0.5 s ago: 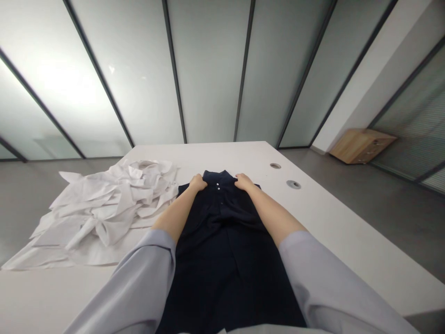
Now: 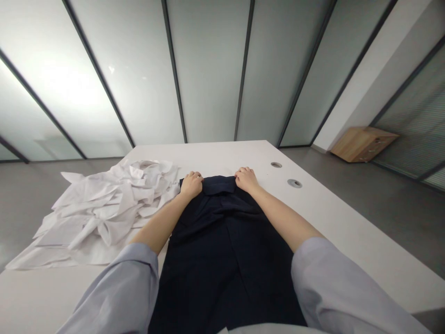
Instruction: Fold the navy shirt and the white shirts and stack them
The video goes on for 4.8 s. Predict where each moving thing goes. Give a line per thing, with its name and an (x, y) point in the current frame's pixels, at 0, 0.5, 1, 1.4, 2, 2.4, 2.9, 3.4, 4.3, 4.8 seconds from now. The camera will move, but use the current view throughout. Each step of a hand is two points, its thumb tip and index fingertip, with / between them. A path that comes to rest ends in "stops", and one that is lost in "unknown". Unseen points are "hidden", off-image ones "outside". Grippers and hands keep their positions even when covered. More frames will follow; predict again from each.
navy shirt: (225, 241) (221, 240) (224, 235) (224, 227) (225, 221) (223, 220) (224, 215) (222, 207) (222, 202) (223, 202)
left hand: (201, 183)/(205, 182) (211, 193)/(204, 183) (214, 192)/(207, 182) (211, 187)/(205, 178) (212, 195)/(204, 182) (211, 194)/(204, 184) (213, 194)/(205, 185) (216, 194)/(207, 184) (209, 204)/(203, 192) (201, 204)/(201, 198)
right hand: (236, 179)/(233, 177) (225, 188)/(230, 180) (224, 190)/(230, 180) (224, 188)/(230, 182) (242, 179)/(239, 182) (240, 178)/(240, 176) (234, 188)/(236, 180) (225, 191)/(231, 182) (233, 202)/(235, 192) (239, 201)/(238, 193)

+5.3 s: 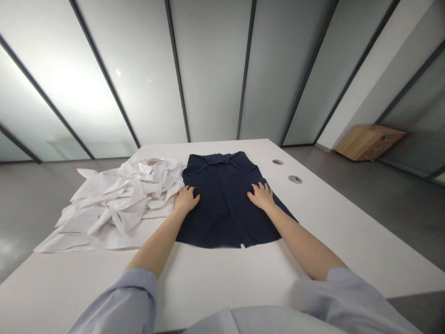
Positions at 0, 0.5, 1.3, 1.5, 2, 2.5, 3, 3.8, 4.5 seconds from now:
navy shirt: (226, 198) (226, 197) (228, 183) (222, 163) (222, 174) (225, 184) (225, 186) (224, 196) (225, 195)
left hand: (198, 195)/(194, 189) (196, 195)/(191, 184) (178, 166)/(190, 168) (184, 157)/(184, 153) (205, 193)/(201, 186) (206, 191)/(203, 183) (209, 191)/(202, 183) (192, 199)/(188, 195) (194, 183)/(194, 184)
right hand: (248, 192)/(252, 185) (255, 190)/(262, 181) (272, 165)/(263, 169) (263, 150)/(256, 148) (242, 191)/(245, 184) (248, 192)/(251, 185) (244, 188)/(249, 180) (251, 186)/(249, 179) (257, 175)/(252, 174)

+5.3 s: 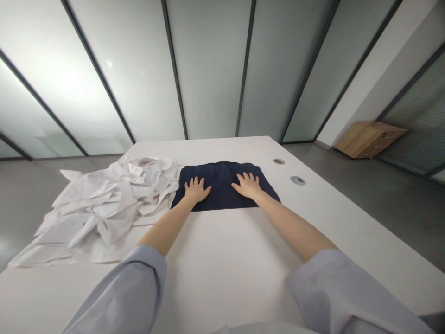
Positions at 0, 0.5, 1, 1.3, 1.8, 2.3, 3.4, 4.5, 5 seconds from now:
navy shirt: (224, 186) (226, 196) (224, 206) (223, 206) (224, 206) (224, 206) (225, 203) (223, 198) (223, 198)
left hand: (211, 186)/(203, 178) (211, 200)/(201, 189) (208, 180)/(210, 172) (209, 177)/(210, 177) (209, 183)/(209, 178) (211, 186)/(208, 182) (213, 201)/(213, 189) (211, 193)/(209, 185) (202, 187)/(199, 182)
right hand: (233, 183)/(237, 175) (236, 199)/(241, 189) (237, 177)/(232, 169) (228, 173)/(227, 176) (230, 176)/(228, 174) (230, 173)/(231, 170) (231, 186)/(236, 172) (234, 188)/(235, 181) (247, 186)/(251, 186)

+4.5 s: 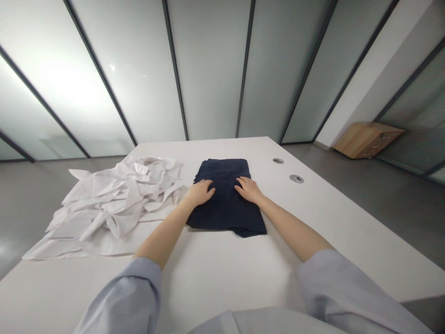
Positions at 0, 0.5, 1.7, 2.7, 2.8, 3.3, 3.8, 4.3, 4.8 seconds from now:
navy shirt: (225, 196) (225, 196) (224, 201) (221, 187) (218, 170) (217, 181) stops
left hand: (213, 191)/(211, 184) (204, 186)/(201, 181) (201, 194)/(202, 181) (194, 172)/(194, 171) (193, 159)/(193, 157) (189, 196)/(195, 191) (200, 202)/(207, 188) (192, 197)/(195, 187) (188, 198)/(195, 190)
right hand: (236, 186)/(236, 180) (248, 185)/(252, 184) (248, 188)/(243, 178) (250, 162)/(246, 164) (250, 152)/(244, 151) (248, 193)/(241, 192) (243, 198)/(234, 192) (244, 191)/(238, 190) (248, 195)/(238, 188)

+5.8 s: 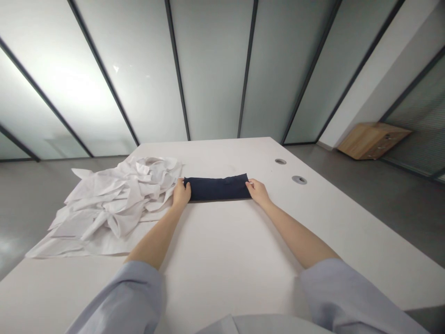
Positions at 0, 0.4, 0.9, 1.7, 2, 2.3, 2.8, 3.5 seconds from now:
navy shirt: (218, 188) (218, 189) (217, 187) (219, 181) (257, 173) (294, 174) (298, 172) (301, 176)
left hand: (187, 183)/(186, 179) (206, 190)/(204, 180) (199, 197)/(195, 182) (196, 194)/(195, 196) stops
right hand: (246, 183)/(244, 185) (236, 189)/(235, 180) (231, 197)/(233, 187) (223, 193)/(222, 181) (253, 180)/(258, 173) (287, 178)/(296, 177) (292, 175)/(298, 175) (235, 187)/(234, 190)

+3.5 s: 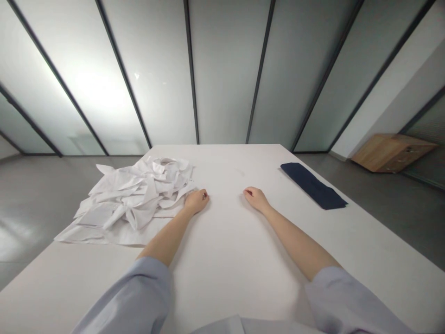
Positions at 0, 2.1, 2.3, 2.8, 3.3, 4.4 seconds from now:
white shirt: hidden (132, 196) (137, 185) (226, 176) (230, 182) (236, 187)
left hand: (206, 197)/(206, 197) (155, 176)/(156, 175) (147, 156)/(149, 155) (213, 172)/(212, 166) (220, 202)/(216, 194) (218, 196)/(216, 189)
right hand: (245, 191)/(243, 195) (245, 191)/(247, 199) (245, 191)/(246, 199) (259, 185)/(256, 183) (245, 194)/(244, 186) (232, 203)/(230, 198)

